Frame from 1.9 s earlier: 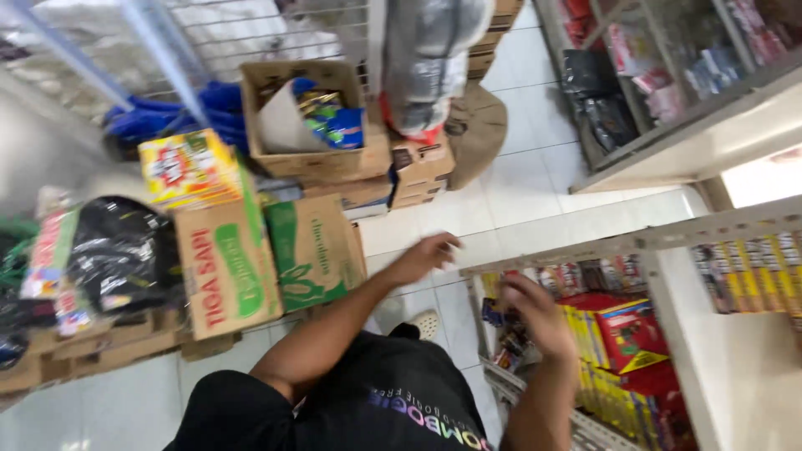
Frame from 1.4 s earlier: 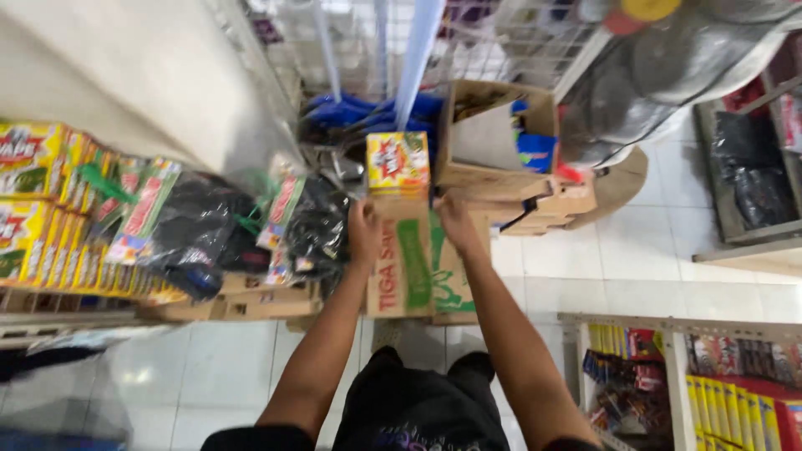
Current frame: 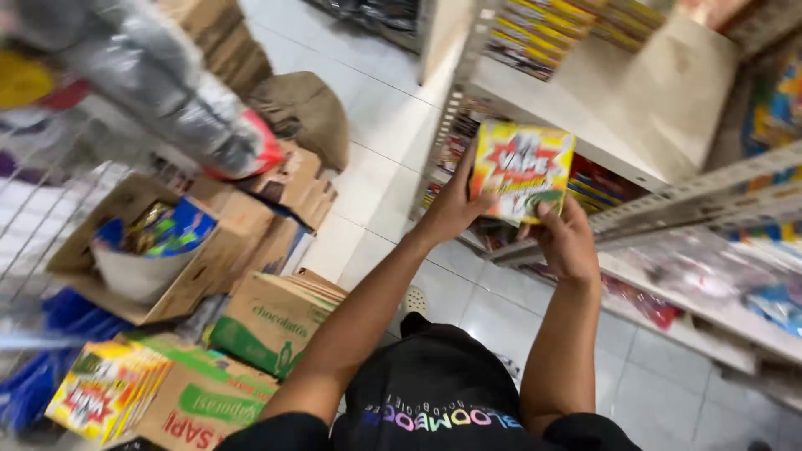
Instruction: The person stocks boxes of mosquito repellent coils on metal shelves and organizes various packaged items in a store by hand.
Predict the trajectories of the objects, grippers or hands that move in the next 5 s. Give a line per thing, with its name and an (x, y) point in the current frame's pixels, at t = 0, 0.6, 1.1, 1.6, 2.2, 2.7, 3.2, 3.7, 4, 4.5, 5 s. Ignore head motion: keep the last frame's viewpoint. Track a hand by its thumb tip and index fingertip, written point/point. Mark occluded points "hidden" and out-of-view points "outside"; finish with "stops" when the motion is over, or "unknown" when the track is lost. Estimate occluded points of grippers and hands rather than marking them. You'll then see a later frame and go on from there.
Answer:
yellow VAPE mosquito coil box: (521, 170) outside outside outside outside outside outside outside outside outside hidden
yellow VAPE mosquito coil box: (95, 396) (95, 396) (95, 396) (95, 396) (95, 396) (95, 396) (98, 394) (348, 267) (527, 172) (691, 10) outside
left hand: (497, 194)/(476, 133) (658, 53)/(625, 10) (630, 50)/(604, 45) (624, 77)/(626, 59) (326, 277)/(328, 272) (96, 434)/(70, 449) (111, 413)/(76, 428) (320, 270)/(302, 247) (491, 200)/(469, 151) (622, 55)/(607, 19) (634, 15)/outside
right hand: (543, 207)/(539, 194) (715, 10)/(701, 16) (648, 2)/outside outside (361, 259)/(348, 263) (156, 366)/(154, 339) (150, 387)/(150, 348) (375, 254)/(372, 263) (563, 184)/(547, 174) (708, 40)/(708, 31) outside

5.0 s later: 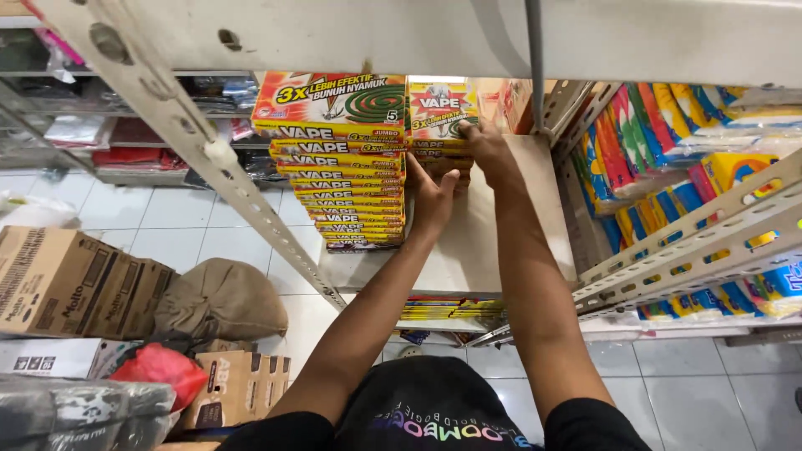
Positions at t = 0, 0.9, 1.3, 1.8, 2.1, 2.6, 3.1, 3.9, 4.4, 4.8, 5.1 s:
yellow VAPE mosquito coil box: (442, 109) (444, 134) hidden hidden hidden hidden hidden hidden hidden hidden hidden
yellow VAPE mosquito coil box: outside outside outside outside outside outside (386, 423) (481, 112) (458, 96) stops
left hand: (455, 173)/(406, 151) (395, 388)/(394, 372) outside outside outside outside outside/(324, 443) (480, 180)/(424, 145) (459, 168)/(432, 149) (458, 193)/(415, 161) (472, 198)/(425, 159)
right hand: (465, 123)/(458, 125) (425, 382)/(413, 384) outside outside outside outside (418, 434)/(407, 430) (518, 119)/(506, 120) (496, 56)/(489, 63) (485, 80)/(454, 85) (490, 83)/(461, 83)

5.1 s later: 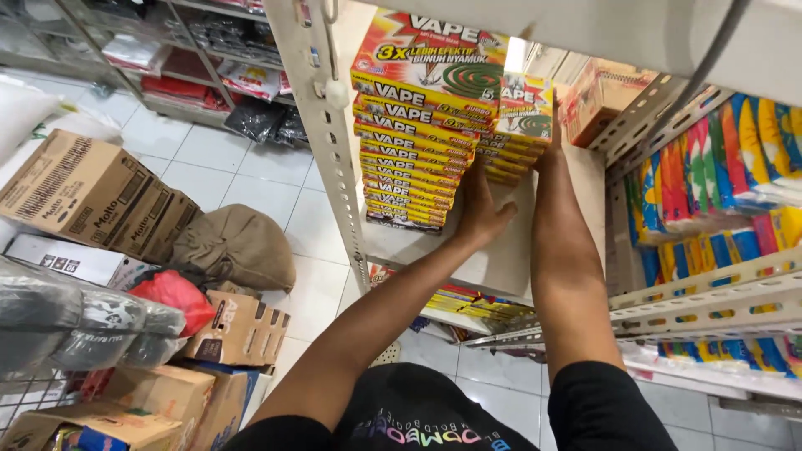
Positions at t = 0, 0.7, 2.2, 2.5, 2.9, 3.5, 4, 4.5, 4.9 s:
yellow VAPE mosquito coil box: (523, 106) (510, 125) (510, 125) (510, 125) (510, 125) (510, 125) hidden hidden hidden
yellow VAPE mosquito coil box: hidden hidden outside outside outside (517, 251) (529, 98) (513, 83) (508, 87)
left hand: (515, 207)/(478, 158) (492, 255)/(484, 221) outside outside outside (485, 299)/(461, 244) (516, 180)/(478, 135) (511, 168)/(471, 116) (510, 205)/(482, 155)
right hand: (559, 95)/(527, 88) (575, 145)/(566, 131) outside outside outside (559, 281)/(544, 270) (562, 111)/(555, 117) (538, 108)/(526, 102) (552, 125)/(558, 115)

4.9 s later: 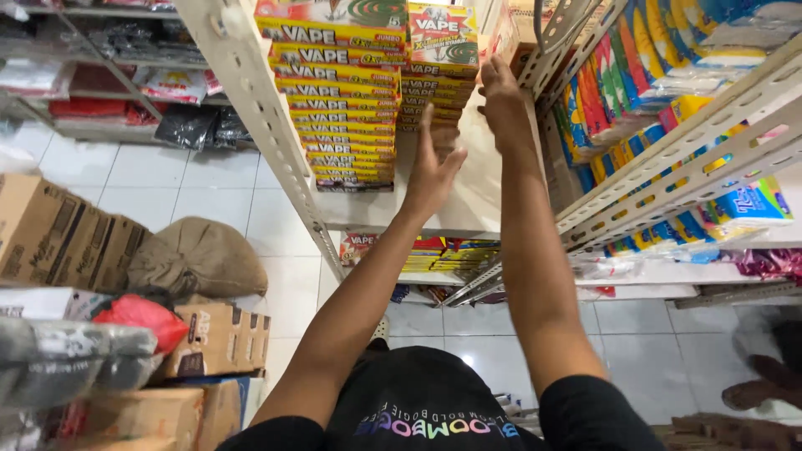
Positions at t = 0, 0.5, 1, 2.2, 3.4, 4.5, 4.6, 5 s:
yellow VAPE mosquito coil box: outside outside outside outside (433, 374) (426, 316) stops
left hand: (464, 148)/(429, 106) (344, 389)/(344, 374) outside outside (426, 401)/(411, 369) (425, 319)/(408, 293) (425, 320)/(407, 295) (437, 321)/(417, 295)
right hand: (488, 65)/(492, 56) (387, 340)/(382, 346) outside outside (462, 372)/(450, 373) (452, 314)/(445, 311) (455, 310)/(447, 307) (458, 315)/(446, 314)

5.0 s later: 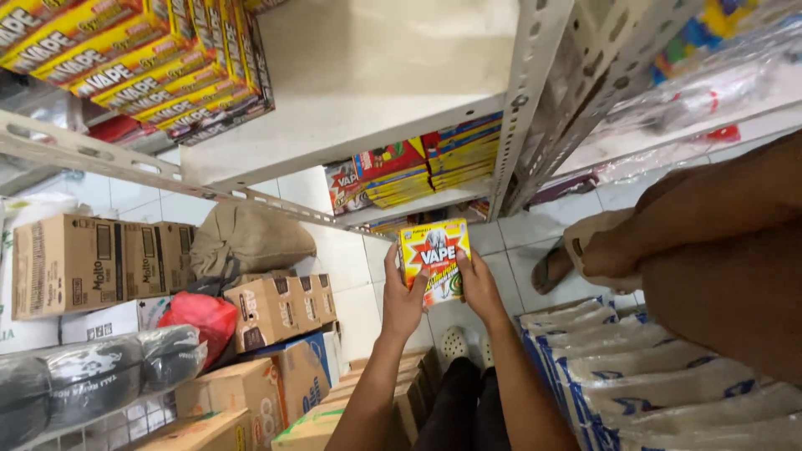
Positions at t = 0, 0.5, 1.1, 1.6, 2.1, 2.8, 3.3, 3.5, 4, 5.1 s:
yellow VAPE mosquito coil box: (435, 261) (428, 258) outside outside outside hidden hidden hidden hidden hidden
left hand: (425, 270)/(396, 242) (415, 269)/(388, 238) (296, 39)/outside outside outside outside (383, 250)/(352, 223) (393, 302)/(375, 275) (395, 332)/(379, 305) (385, 394)/(373, 374)
right hand: (460, 251)/(449, 252) (459, 257)/(458, 238) (373, 32)/outside outside outside outside (461, 240)/(448, 229) (460, 287)/(450, 280) (459, 308)/(447, 303) (420, 372)/(412, 360)

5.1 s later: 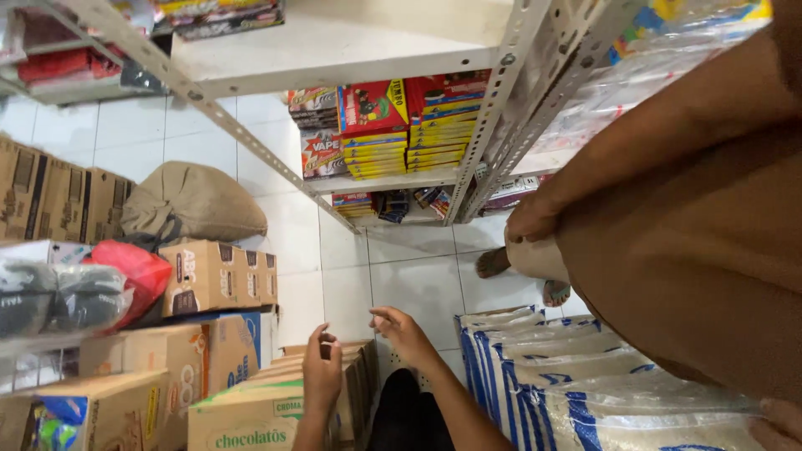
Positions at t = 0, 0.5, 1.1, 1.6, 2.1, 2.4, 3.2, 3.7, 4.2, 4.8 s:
left hand: (337, 343)/(327, 324) (284, 433)/(265, 412) (319, 447)/(302, 422) outside/(306, 445) outside outside outside outside outside outside
right hand: (376, 320)/(369, 312) (325, 375)/(331, 338) (335, 411)/(343, 372) (342, 430)/(351, 391) outside/(327, 437) outside outside outside outside outside

